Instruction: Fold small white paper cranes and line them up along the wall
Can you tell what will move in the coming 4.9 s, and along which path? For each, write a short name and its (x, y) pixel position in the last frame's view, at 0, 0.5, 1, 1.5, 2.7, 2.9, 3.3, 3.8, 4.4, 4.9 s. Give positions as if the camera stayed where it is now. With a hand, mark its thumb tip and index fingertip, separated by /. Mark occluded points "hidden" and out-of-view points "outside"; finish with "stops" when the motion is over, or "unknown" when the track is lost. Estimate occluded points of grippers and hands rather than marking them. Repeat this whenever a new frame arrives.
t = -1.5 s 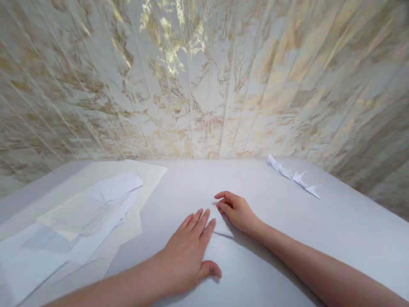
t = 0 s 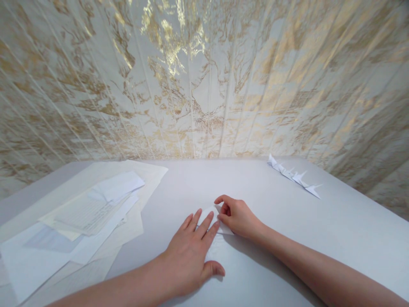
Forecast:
small white origami paper: (213, 220) (212, 216) (213, 221) (212, 223) (209, 218) (201, 224) (199, 225) (198, 229) (198, 223) (196, 220)
left hand: (227, 271)/(219, 223) (224, 276)/(217, 221) (220, 282)/(218, 226) (211, 280)/(210, 228) (204, 242)/(204, 220) (200, 225)/(203, 230) (198, 217)/(203, 227) (196, 213)/(206, 223) (198, 213)/(203, 216) (205, 242)/(196, 198)
right hand: (223, 215)/(214, 206) (215, 273)/(208, 227) (232, 288)/(224, 233) (242, 265)/(238, 247) (223, 225)/(218, 228) (210, 227)/(207, 224) (209, 214)/(212, 225) (209, 223)/(209, 229) (206, 217)/(211, 230) (207, 218)/(211, 230)

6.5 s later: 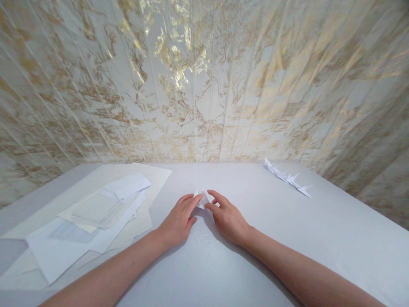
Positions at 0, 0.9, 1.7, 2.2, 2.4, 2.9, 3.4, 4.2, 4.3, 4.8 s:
small white origami paper: (203, 200) (211, 221) (209, 224) (209, 223) (210, 222) (209, 226) (209, 228) (209, 228) (210, 228) (216, 227)
left hand: (193, 216)/(204, 197) (201, 230)/(204, 237) (198, 223)/(196, 234) (198, 222)/(196, 232) (201, 226)/(196, 232) (197, 224)/(196, 236) (198, 227)/(196, 239) (197, 229)/(199, 230) (194, 230)/(206, 224) (191, 234)/(211, 223)
right hand: (217, 211)/(205, 208) (221, 225)/(222, 235) (222, 223)/(215, 223) (222, 223)/(215, 221) (223, 223)/(215, 220) (222, 225)/(215, 222) (221, 225)/(215, 224) (221, 225)/(215, 224) (221, 226)/(215, 224) (240, 226)/(234, 215)

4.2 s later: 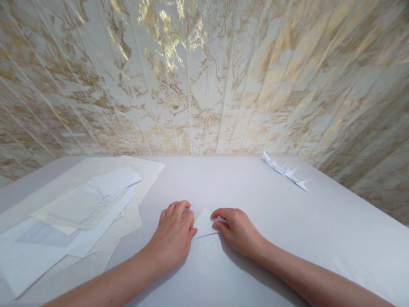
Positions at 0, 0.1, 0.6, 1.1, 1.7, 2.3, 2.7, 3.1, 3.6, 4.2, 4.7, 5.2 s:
small white origami paper: (204, 225) (205, 225) (211, 224) (207, 222) (205, 223) (203, 225) (203, 226) (206, 224) (206, 202) (208, 209) (206, 206) (203, 201)
left hand: (191, 226)/(194, 228) (188, 227)/(201, 221) (184, 232)/(207, 220) (191, 229)/(207, 220) (189, 229)/(206, 220) (186, 243)/(195, 240) (174, 244)/(178, 250) (192, 232)/(196, 215) (201, 198)/(205, 198) (182, 202)/(195, 204) (190, 201)/(193, 206) (188, 198)/(188, 195)
right hand: (217, 222)/(211, 221) (217, 223)/(210, 221) (237, 222)/(231, 211) (206, 284)/(203, 239) (210, 265)/(209, 232) (216, 252)/(209, 234) (221, 240)/(215, 231) (222, 232)/(214, 210) (228, 203)/(215, 207) (218, 202)/(219, 212) (216, 211)/(217, 207) (218, 199)/(218, 203)

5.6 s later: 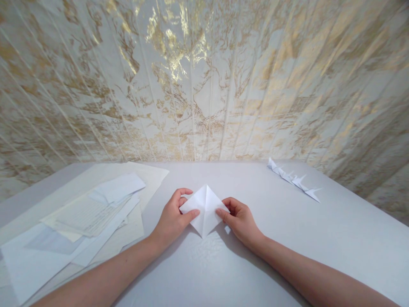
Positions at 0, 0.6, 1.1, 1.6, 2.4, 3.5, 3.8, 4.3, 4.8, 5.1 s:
small white origami paper: (204, 210) (204, 211) (207, 222) (209, 210) (206, 208) (206, 212) (206, 214) (208, 220) (204, 215) (207, 220)
left hand: (200, 210)/(192, 195) (196, 210)/(194, 193) (197, 224)/(205, 194) (198, 214)/(204, 204) (192, 204)/(195, 201) (195, 207)/(198, 194) (200, 214)/(196, 191) (202, 219)/(203, 198) (195, 211)/(197, 196) (199, 218)/(207, 216)
right hand: (217, 209)/(219, 210) (217, 216)/(210, 210) (217, 216)/(210, 211) (220, 209)/(218, 204) (221, 209)/(219, 205) (217, 215)/(214, 205) (213, 219)/(210, 208) (214, 216)/(215, 205) (210, 229)/(211, 199) (208, 228)/(215, 200)

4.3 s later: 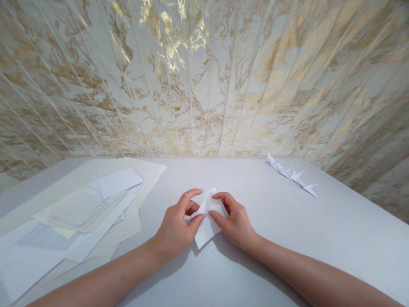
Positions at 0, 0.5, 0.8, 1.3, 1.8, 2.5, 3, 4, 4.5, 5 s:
small white origami paper: (206, 215) (202, 210) (204, 215) (203, 218) (203, 219) (204, 212) (205, 215) (206, 210) (203, 209) (206, 206)
left hand: (200, 214)/(201, 193) (192, 206)/(195, 192) (197, 213)/(205, 211) (195, 216)/(205, 204) (191, 219)/(196, 214) (192, 211)/(193, 216) (204, 229)/(206, 215) (207, 213)/(203, 211) (206, 206)/(203, 204) (210, 218)/(201, 212)
right hand: (213, 211)/(213, 200) (208, 224)/(210, 194) (206, 223)/(213, 195) (206, 222)/(206, 215) (215, 218)/(208, 215) (217, 212)/(215, 216) (214, 215)/(215, 217) (207, 214)/(211, 218) (203, 228)/(208, 211) (205, 219)/(213, 213)

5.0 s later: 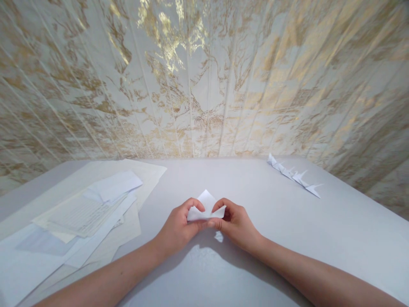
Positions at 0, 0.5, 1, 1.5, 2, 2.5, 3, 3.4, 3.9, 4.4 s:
small white origami paper: (206, 208) (205, 209) (206, 211) (209, 214) (205, 211) (205, 206) (208, 217) (206, 218) (206, 213) (206, 218)
left hand: (211, 221)/(202, 215) (206, 234)/(203, 213) (209, 222)/(202, 211) (215, 229)/(209, 224) (206, 210)/(201, 217) (207, 214)/(200, 201) (200, 217)/(205, 209) (198, 210)/(200, 211) (193, 211)/(198, 210) (200, 219)/(202, 210)
right hand: (206, 222)/(214, 216) (211, 215)/(215, 215) (206, 241)/(209, 220) (205, 226)/(219, 219) (204, 234)/(212, 214) (211, 211)/(219, 221) (226, 221)/(214, 212) (229, 213)/(211, 208) (217, 225)/(210, 209) (213, 215)/(210, 212)

